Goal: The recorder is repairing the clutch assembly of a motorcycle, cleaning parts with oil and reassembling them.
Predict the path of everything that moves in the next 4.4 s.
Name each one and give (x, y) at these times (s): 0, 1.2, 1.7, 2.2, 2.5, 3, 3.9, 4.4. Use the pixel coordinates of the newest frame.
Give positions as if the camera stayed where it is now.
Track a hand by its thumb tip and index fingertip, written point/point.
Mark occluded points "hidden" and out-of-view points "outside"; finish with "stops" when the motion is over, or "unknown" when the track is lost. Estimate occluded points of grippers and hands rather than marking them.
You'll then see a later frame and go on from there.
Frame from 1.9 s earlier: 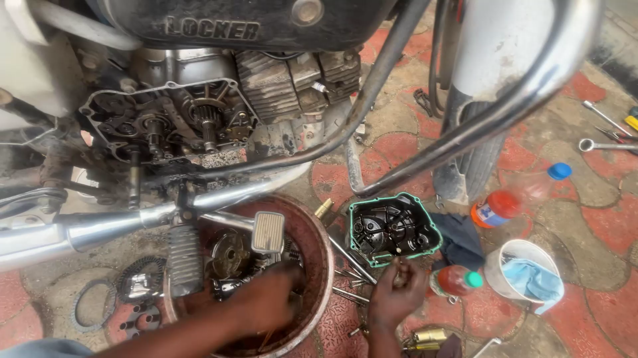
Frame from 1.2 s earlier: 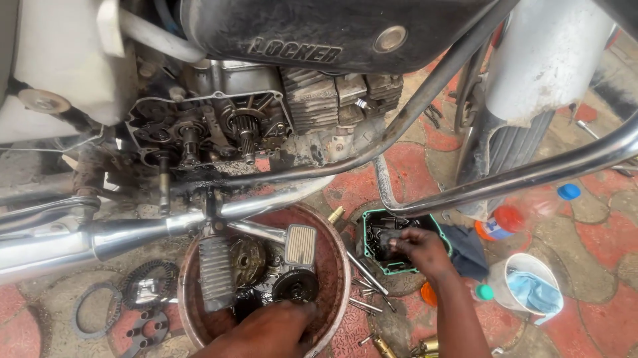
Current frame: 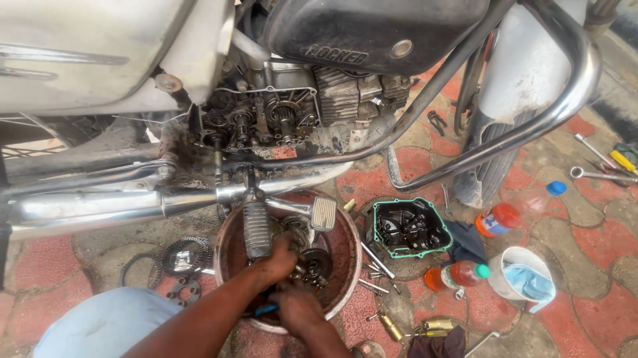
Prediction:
blue-handled brush: (267, 309) (328, 282) (343, 275) (337, 271) (335, 275) (361, 272) (321, 283) (319, 277)
small oily metal engine part: (297, 257) (299, 242) (307, 255) (309, 253) (310, 251) (307, 249) stops
left hand: (293, 253)/(302, 244) (293, 229)/(307, 243) (294, 238)/(305, 249) (295, 235)/(305, 240) (297, 238)/(296, 246) (301, 237)/(301, 246) (293, 237)/(300, 246) (292, 230)/(301, 251)
right hand: (276, 310)/(269, 307) (316, 265)/(316, 256) (327, 261)/(328, 250) (325, 264)/(326, 250) (321, 267)/(321, 256) (338, 261)/(343, 251) (319, 271)/(319, 262) (316, 264)/(316, 252)

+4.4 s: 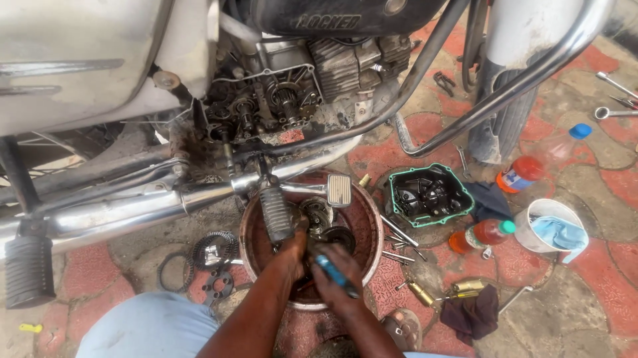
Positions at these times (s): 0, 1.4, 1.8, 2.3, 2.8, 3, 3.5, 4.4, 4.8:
blue-handled brush: (328, 266) (370, 261) stops
small oily metal engine part: (311, 244) (460, 215) hidden hidden hidden hidden hidden hidden hidden
left hand: (298, 224)/(309, 244) (324, 239)/(320, 222) (331, 237)/(324, 228) (334, 244)/(332, 232) (337, 242)/(338, 230) (336, 243)/(333, 233) (330, 224)/(343, 222) (326, 218)/(326, 214) (336, 240)/(333, 228)
right hand: (323, 254)/(322, 243) (454, 214)/(456, 211) (400, 201)/(396, 192) (409, 197)/(413, 187) (399, 219)/(413, 214) (408, 219)/(413, 215) (346, 215)/(353, 217) (384, 221)/(380, 212) (468, 259)/(466, 259)

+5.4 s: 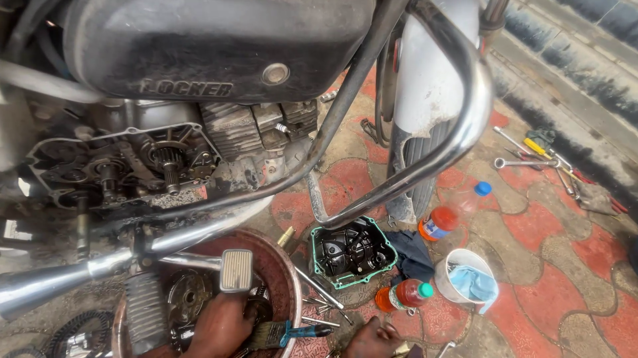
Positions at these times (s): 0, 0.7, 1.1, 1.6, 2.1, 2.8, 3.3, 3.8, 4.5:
green-capped bottle of orange liquid: (402, 295) (402, 295) (402, 295) (402, 295) (402, 295) (402, 295) (391, 310) (410, 286) (474, 258)
left hand: (249, 317)/(243, 300) (251, 315)/(246, 307) (244, 321)/(243, 311) (245, 316)/(244, 313) (245, 309)/(239, 304) (208, 307)/(209, 295) (211, 323)/(205, 326) (202, 355)/(190, 354) outside/(172, 355)
right hand: (377, 315)/(390, 328) (345, 268)/(344, 267) (347, 258)/(340, 267) (344, 277)/(339, 272) (344, 259)/(345, 256) (257, 271)/(257, 281) (395, 348)/(376, 319) (404, 314)/(429, 289) (496, 286)/(504, 259)

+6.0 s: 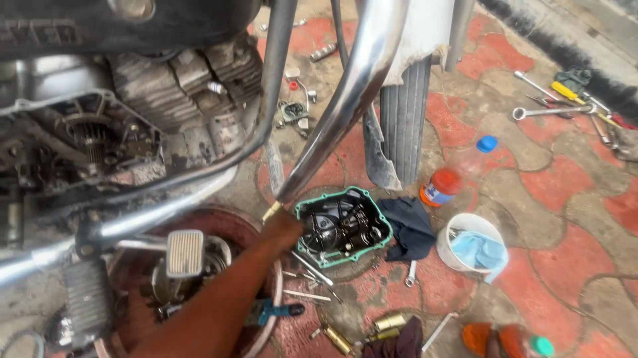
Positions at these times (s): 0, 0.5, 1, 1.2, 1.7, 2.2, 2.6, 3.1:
green-capped bottle of orange liquid: hidden hidden hidden (486, 332) (501, 324) (503, 244) (500, 262) (500, 262)
clutch cover with green gasket: (342, 227) (346, 228) (259, 143) (262, 147) (272, 149) (258, 160) stops
dark blue cloth: (408, 228) (408, 228) (408, 228) (408, 228) (408, 228) (408, 228) (404, 225) (391, 272)
left hand: (302, 220)/(290, 222) (309, 222)/(295, 214) (316, 217)/(304, 210) (326, 221)/(314, 213) (300, 199)/(286, 192) (307, 247)/(300, 226) (295, 270)/(297, 254) (288, 288)/(296, 267)

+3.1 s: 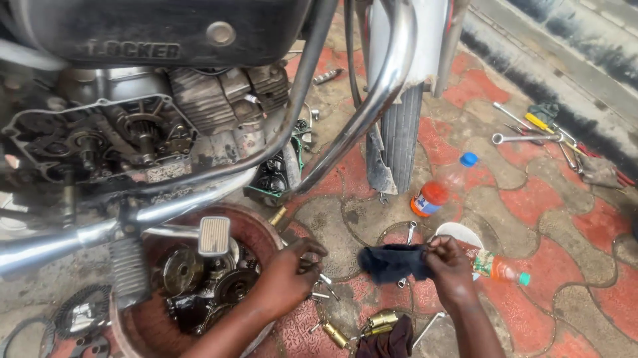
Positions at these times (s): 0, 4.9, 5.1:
dark blue cloth: (397, 263) outside outside
stack of clutch plates: (84, 313) outside outside
long-handled clutch holder tool: (92, 348) outside outside
left hand: (316, 270)/(321, 253) outside outside
right hand: (425, 255)/(430, 250) outside outside

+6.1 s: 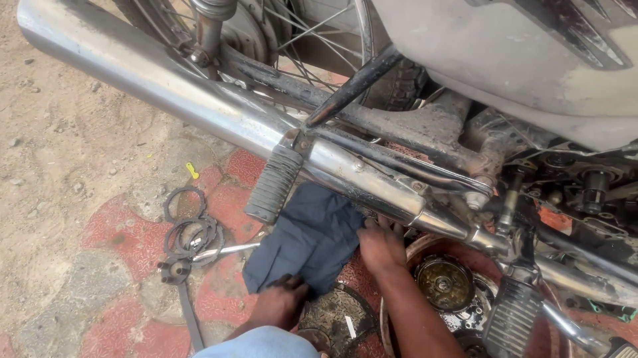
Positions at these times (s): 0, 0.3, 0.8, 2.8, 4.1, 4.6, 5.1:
dark blue cloth: (304, 242) (310, 250) (330, 276) stops
round metal clutch basket: (445, 283) (445, 283) (445, 283) (445, 321) (447, 351) (454, 353) outside
left hand: (301, 300)/(303, 293) (322, 325)/(326, 316) (298, 281)/(304, 267) (439, 319)/(431, 301) (453, 327)/(460, 324) (493, 341)/(451, 307) outside/(452, 318)
right hand: (369, 240)/(364, 237) (367, 249)/(366, 240) (326, 332)/(333, 315) unknown

